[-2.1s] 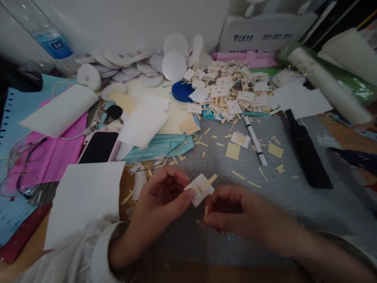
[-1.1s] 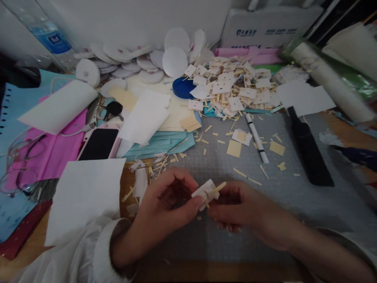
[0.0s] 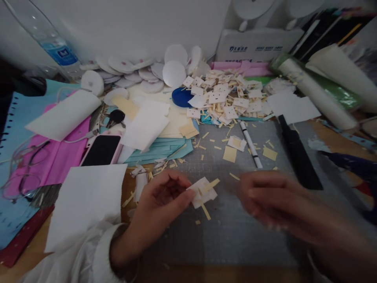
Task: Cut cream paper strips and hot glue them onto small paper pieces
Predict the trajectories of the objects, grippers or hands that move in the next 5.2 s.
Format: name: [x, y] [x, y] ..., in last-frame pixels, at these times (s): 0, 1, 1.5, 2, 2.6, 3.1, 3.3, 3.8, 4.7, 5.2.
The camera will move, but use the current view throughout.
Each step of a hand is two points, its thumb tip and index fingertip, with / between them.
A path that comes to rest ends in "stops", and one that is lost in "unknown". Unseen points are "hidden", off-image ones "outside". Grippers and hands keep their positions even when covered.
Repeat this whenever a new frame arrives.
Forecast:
small white paper piece with cream strips: [202, 192] [201, 183] stops
thin cream paper strip: [206, 211] [207, 195] stops
thin cream paper strip: [235, 177] [233, 177] hidden hidden [252, 170] [253, 176] [255, 181] [228, 219] [224, 262] [227, 276]
left hand: [195, 191]/[189, 188] [168, 180]/[183, 175] [162, 164]/[157, 208] [159, 165]/[155, 212] [162, 220]/[162, 218] [166, 220]/[168, 229] [176, 233]/[172, 226] [196, 233]/[182, 224] [199, 263]/[216, 272] [197, 273]/[208, 276]
right hand: [239, 190]/[254, 215] [239, 179]/[239, 181] [237, 182]/[234, 183] [238, 184]/[234, 185] [252, 174]/[251, 167] [255, 184]/[254, 176] [258, 191]/[255, 181] [233, 231]/[230, 225] [221, 267]/[221, 263] [223, 273]/[224, 282]

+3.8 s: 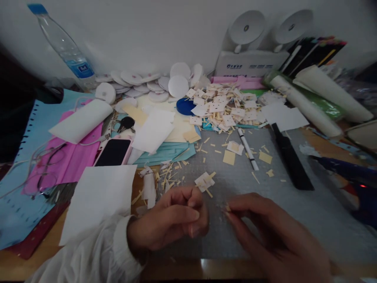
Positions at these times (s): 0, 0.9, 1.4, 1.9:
thin cream paper strip: [228, 208] [225, 240] [228, 252] [231, 245]
left hand: [202, 216]/[189, 211] [204, 246]/[219, 245] [203, 255]/[212, 252] unknown
right hand: [232, 219]/[230, 211] [223, 243]/[222, 234] [225, 247]/[225, 249] [225, 243]/[227, 244]

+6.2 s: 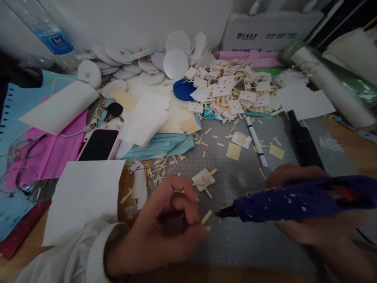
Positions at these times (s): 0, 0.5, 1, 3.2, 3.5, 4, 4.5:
thin cream paper strip: [206, 217] [206, 219] [206, 220] [200, 220] [210, 241] [213, 243] [235, 163]
blue hot glue gun: [312, 200] [309, 202] [306, 203] outside stops
left hand: [202, 228]/[195, 205] [203, 231]/[196, 208] [204, 234]/[197, 210] [202, 221]/[190, 196] [206, 258]/[193, 214] [210, 251]/[186, 218] [190, 191]/[193, 182]

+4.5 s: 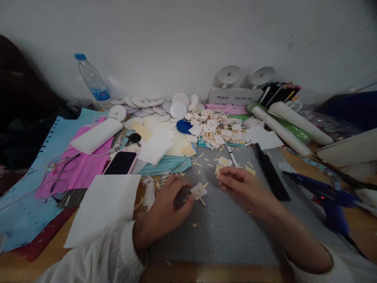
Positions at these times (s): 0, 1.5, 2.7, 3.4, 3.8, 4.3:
small white paper piece with cream strips: [199, 191] [200, 213] [202, 218] [202, 220] [203, 220] [204, 207]
thin cream paper strip: [203, 201] [190, 224] [192, 230] [192, 231] [195, 233] [210, 221]
thin cream paper strip: [219, 175] [220, 194] [211, 220] [210, 221] [211, 221] hidden
left hand: [191, 196]/[193, 189] [200, 203]/[195, 200] [203, 209]/[198, 204] [204, 211]/[198, 206] [205, 211]/[199, 206] [203, 208]/[200, 198]
right hand: [218, 178]/[217, 176] [216, 197]/[220, 197] [207, 223]/[219, 226] [203, 222]/[212, 224] [204, 222]/[212, 222] [209, 204]/[210, 215]

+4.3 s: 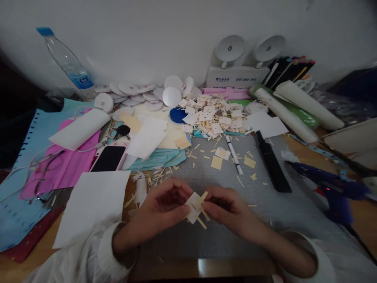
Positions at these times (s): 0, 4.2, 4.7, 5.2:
small white paper piece with cream strips: [195, 207] [201, 187] stops
right hand: [201, 204]/[202, 214] [256, 156]/[248, 153] [251, 163]/[247, 156] [249, 163]/[251, 164]

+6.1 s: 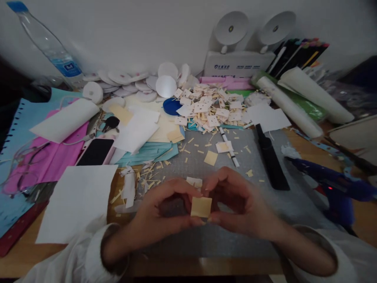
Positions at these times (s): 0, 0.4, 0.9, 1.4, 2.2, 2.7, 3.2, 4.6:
cream paper square: [201, 208] [200, 201] [217, 185] [215, 180] [214, 183] [215, 188] [211, 204] [205, 210]
left hand: [200, 223]/[201, 198] [202, 222]/[201, 190] [189, 194]/[194, 174] [187, 193]/[187, 169] [171, 189]/[181, 181] [187, 191]/[189, 167] [190, 196]/[192, 176] [215, 256]/[212, 218]
right hand: [207, 222]/[209, 196] [209, 206]/[205, 193] [226, 192]/[217, 181] [236, 190]/[226, 184] [228, 195]/[218, 187] [222, 193]/[219, 185] [213, 207]/[221, 222] unknown

